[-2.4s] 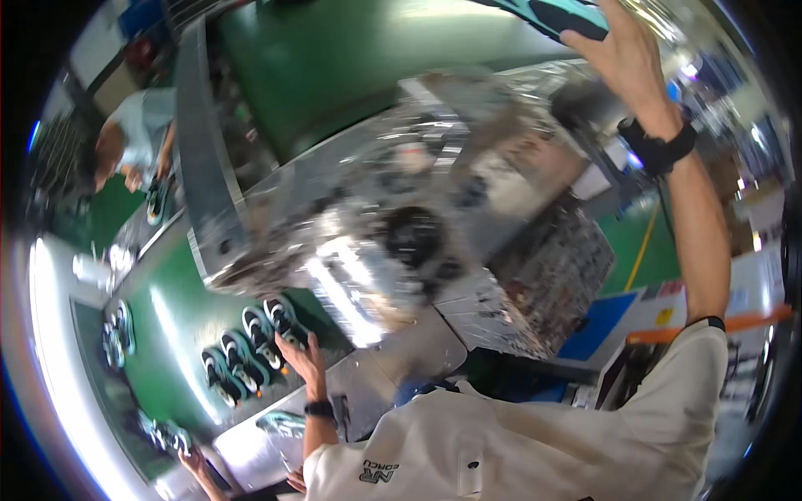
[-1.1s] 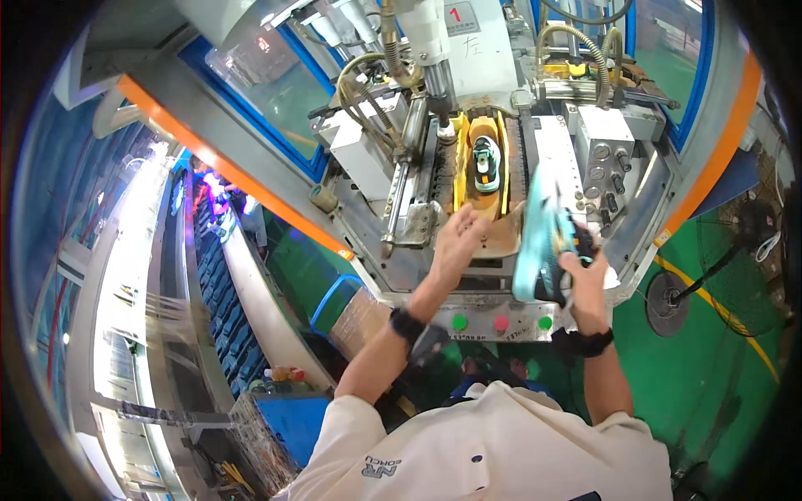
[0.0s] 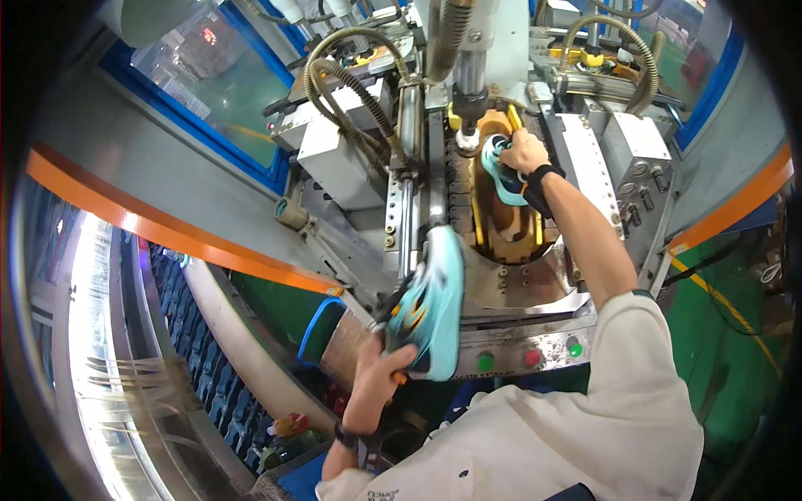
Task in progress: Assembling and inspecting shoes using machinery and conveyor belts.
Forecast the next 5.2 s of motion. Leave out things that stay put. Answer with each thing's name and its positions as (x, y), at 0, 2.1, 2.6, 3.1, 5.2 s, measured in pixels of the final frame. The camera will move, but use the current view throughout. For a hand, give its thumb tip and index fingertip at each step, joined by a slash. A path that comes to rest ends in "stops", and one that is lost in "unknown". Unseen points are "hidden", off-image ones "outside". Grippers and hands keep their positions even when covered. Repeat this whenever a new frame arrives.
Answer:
teal and black sneaker: (426, 307) (409, 455) outside outside hidden
left hand: (410, 348)/(405, 321) (412, 467)/(409, 456) outside outside (541, 330)/(523, 292)
right hand: (506, 153)/(518, 142) outside unknown

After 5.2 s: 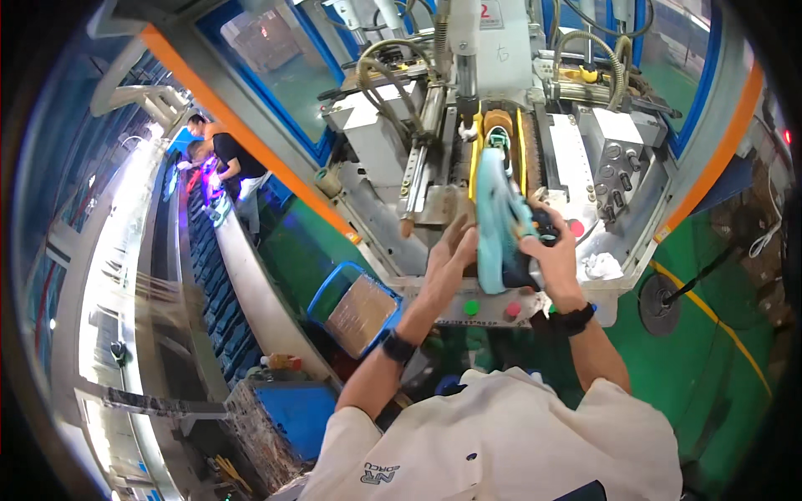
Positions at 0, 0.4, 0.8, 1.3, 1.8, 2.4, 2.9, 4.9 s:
teal and black sneaker: (508, 223) (614, 212) (594, 142) (502, 157) (501, 148) (501, 148) (501, 148) hidden
teal and black sneaker: (497, 138) (495, 139) (506, 152) (373, 230) (385, 269) (389, 281) (385, 304) outside
left hand: (474, 233)/(468, 219) (518, 160)/(489, 154) (503, 164)/(503, 166) (369, 291)/(365, 282) (368, 321)/(368, 317) (372, 332)/(374, 331) (373, 346)/(375, 341) outside
right hand: (519, 244)/(528, 209) (628, 230)/(641, 212) (597, 143)/(611, 136) (503, 142)/(510, 137) (455, 261)/(453, 249) (450, 307)/(451, 298) (485, 94)/(498, 79) unknown

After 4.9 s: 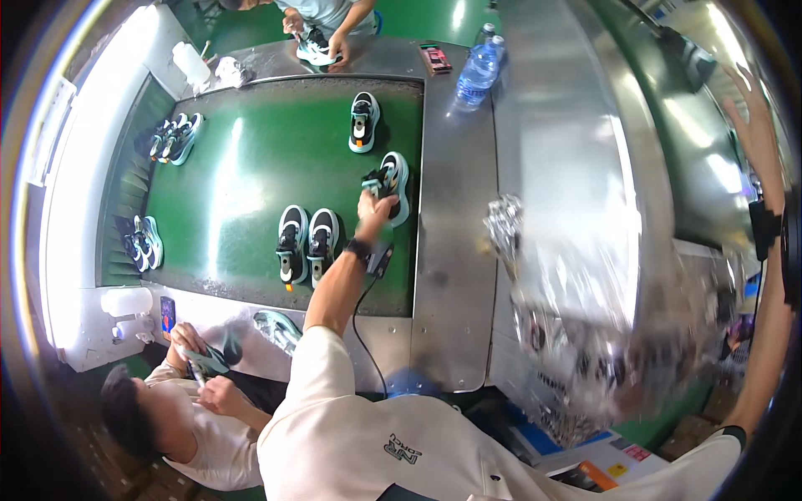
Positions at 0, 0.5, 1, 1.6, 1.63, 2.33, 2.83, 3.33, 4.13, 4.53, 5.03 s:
teal and black sneaker: hidden hidden hidden outside outside outside outside outside (500, 478) (430, 317) (390, 137)
teal and black sneaker: (391, 188) (390, 170) (367, 238) hidden hidden hidden hidden hidden (354, 251) stops
teal and black sneaker: (687, 56) (727, 106) (764, 178) outside outside outside outside outside outside hidden hidden
left hand: (394, 199)/(380, 197) (389, 196)/(373, 183) (377, 277)/(354, 254) outside outside outside outside (559, 497)/(565, 485) (467, 436)/(460, 432) (412, 301)/(408, 295) (387, 144)/(371, 136)

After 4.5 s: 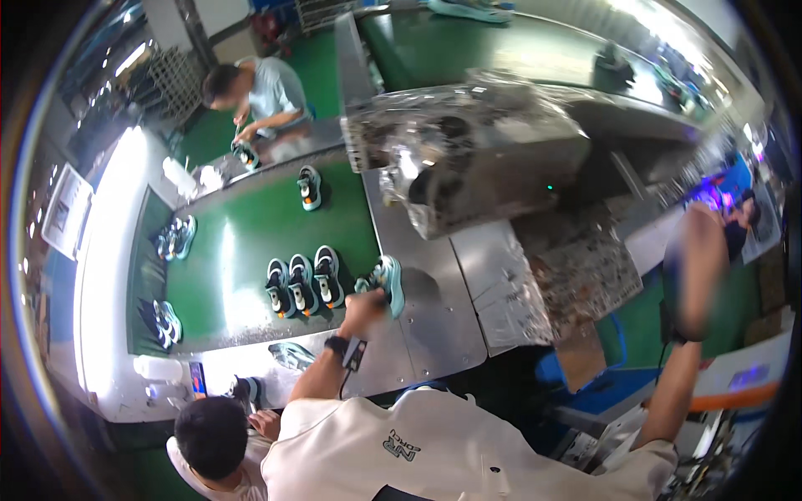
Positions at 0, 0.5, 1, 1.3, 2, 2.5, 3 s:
teal and black sneaker: (382, 286) (328, 182) (348, 158) stops
teal and black sneaker: hidden (624, 62) (598, 52) (636, 90) (649, 476) outside hidden
left hand: (381, 294)/(380, 293) (334, 193)/(323, 193) (412, 294)/(419, 288) (538, 243)/(569, 267) (646, 469)/(652, 461) outside outside
right hand: (691, 213)/(695, 205) (626, 58)/(639, 63) (613, 66)/(614, 40) (673, 155)/(679, 110) outside outside unknown

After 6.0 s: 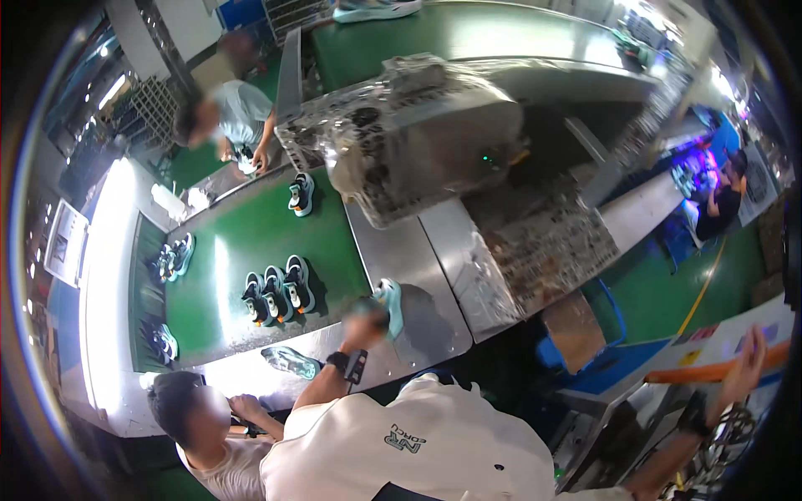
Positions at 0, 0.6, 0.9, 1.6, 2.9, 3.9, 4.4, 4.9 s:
teal and black sneaker: (382, 309) (273, 211) (281, 197) (288, 202) (288, 202) hidden hidden hidden
teal and black sneaker: hidden hidden hidden outside (591, 403) (620, 280) (593, 244) (598, 245)
left hand: (381, 311)/(378, 310) (278, 222)/(273, 225) (292, 212)/(277, 209) (400, 273)/(406, 271) (579, 390)/(580, 397) (545, 296)/(545, 252) (541, 299)/(529, 258) (548, 296)/(541, 255)
right hand: (751, 342)/(753, 329) outside outside outside (618, 397)/(618, 383) (629, 279)/(627, 267) (600, 247)/(599, 238) (620, 236)/(627, 223)

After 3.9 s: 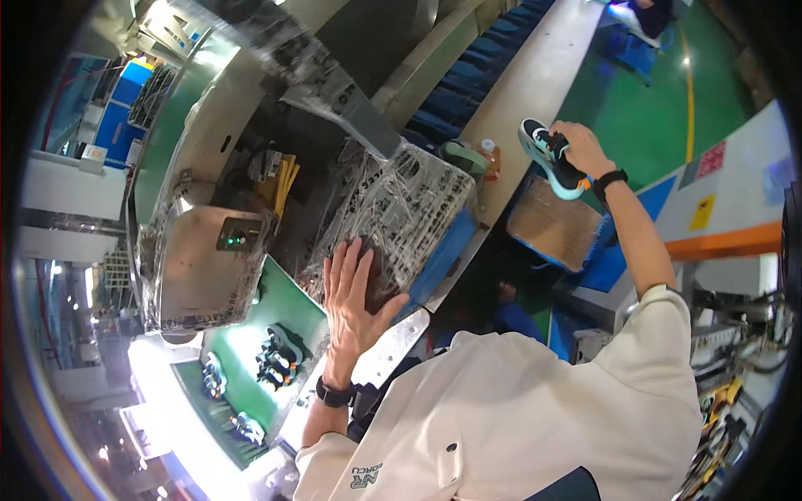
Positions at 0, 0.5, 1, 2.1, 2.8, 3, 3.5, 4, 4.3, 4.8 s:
teal and black sneaker: (694, 417) (694, 417) (694, 417) (694, 417) (694, 417) (694, 417) (694, 417) (694, 417) (702, 397) (674, 430)
teal and black sneaker: (554, 158) (512, 120) (518, 116) stops
teal and black sneaker: hidden hidden hidden (190, 66) (145, 132) (229, 260) (606, 450) outside outside (687, 443)
left hand: (404, 295)/(369, 251) (399, 302)/(361, 265) (404, 296)/(369, 255) (384, 315)/(394, 303) (330, 298)/(352, 255) (269, 295)/(318, 230) (599, 445)/(622, 417) (683, 432)/(680, 417) (687, 407)/(696, 386) (667, 425)/(667, 415)
right hand: (571, 145)/(556, 132) (524, 115)/(515, 106) (523, 99)/(521, 77) (209, 68)/(185, 52) (145, 150)/(153, 82) (264, 310)/(264, 219) (554, 489)/(620, 466) outside outside (694, 449)/(692, 453)

